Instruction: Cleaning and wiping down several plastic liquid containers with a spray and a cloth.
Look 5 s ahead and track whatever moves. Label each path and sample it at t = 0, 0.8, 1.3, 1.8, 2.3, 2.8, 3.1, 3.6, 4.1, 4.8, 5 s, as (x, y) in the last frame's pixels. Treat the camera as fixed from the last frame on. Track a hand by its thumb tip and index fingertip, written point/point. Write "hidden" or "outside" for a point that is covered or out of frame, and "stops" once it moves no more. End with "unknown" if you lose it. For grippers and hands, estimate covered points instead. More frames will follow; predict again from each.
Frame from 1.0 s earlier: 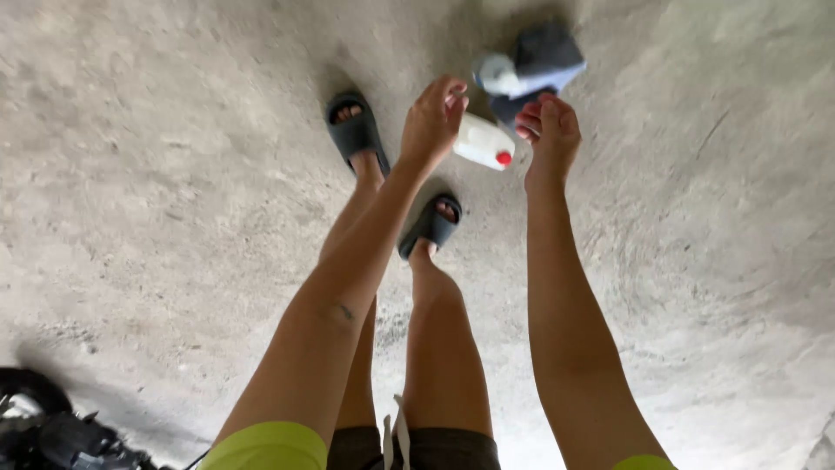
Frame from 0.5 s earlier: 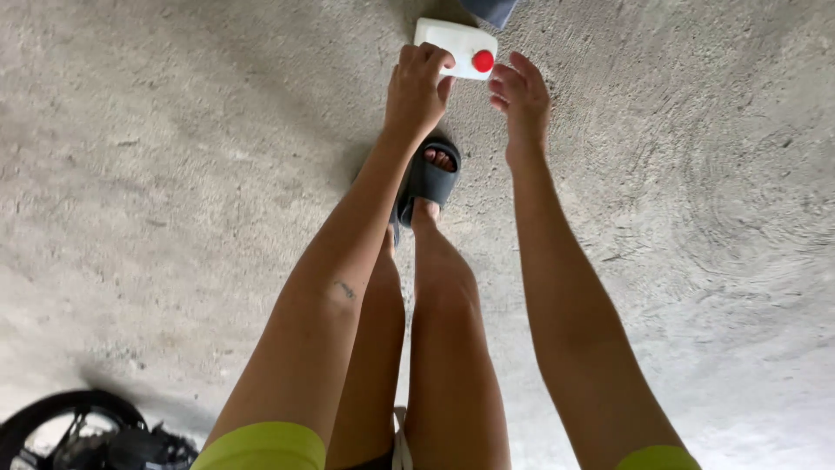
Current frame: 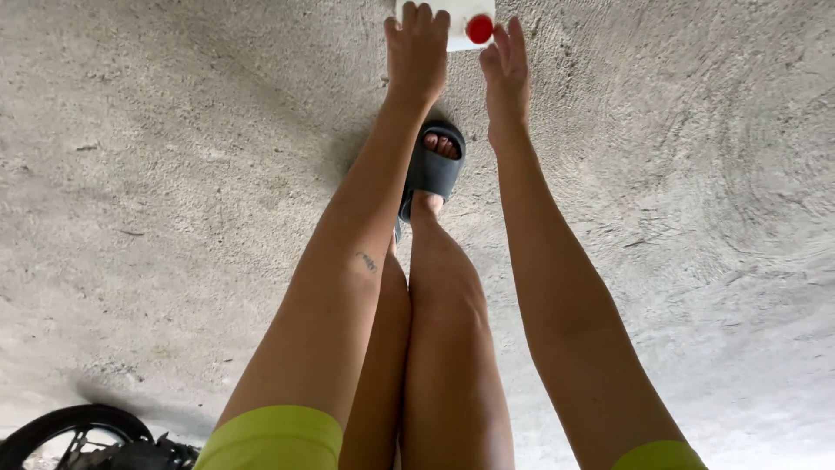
white plastic jug with red cap: (447, 22) (65, 23) outside outside outside outside outside outside stops
left hand: (436, 44)/(438, 25) (94, 64)/(59, 59) outside outside outside outside outside outside outside outside outside
right hand: (484, 53)/(514, 19) (121, 55)/outside outside outside outside outside outside outside outside outside outside

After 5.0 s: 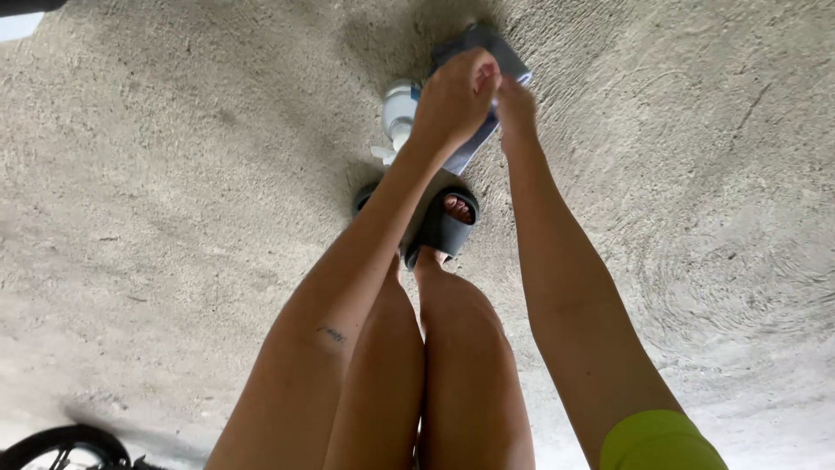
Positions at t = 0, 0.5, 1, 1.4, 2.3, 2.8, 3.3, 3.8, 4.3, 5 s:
blue-gray cloth: (489, 81) (509, 64) (421, 179) (374, 237) (293, 241) (232, 301) (225, 181) (290, 146) (254, 159) outside
translucent spray bottle: (399, 117) (399, 117) (399, 117) (399, 117) (399, 117) (399, 117) (399, 117) (402, 111) (384, 144) outside
left hand: (494, 75)/(493, 76) (473, 61)/(455, 37) (415, 115)/(414, 59) (249, 238)/(295, 151) (166, 283)/(146, 246) (93, 240)/(79, 169) (211, 177)/(219, 165) (281, 156)/(277, 148) (257, 174)/(261, 170) outside
right hand: (488, 81)/(485, 88) (522, 83)/(538, 33) (513, 122)/(519, 82) (581, 162)/(463, 144) (424, 162)/(481, 120) (246, 287)/(381, 90) (320, 154)/(327, 126) (408, 147)/(405, 118) (389, 166)/(396, 155) unknown

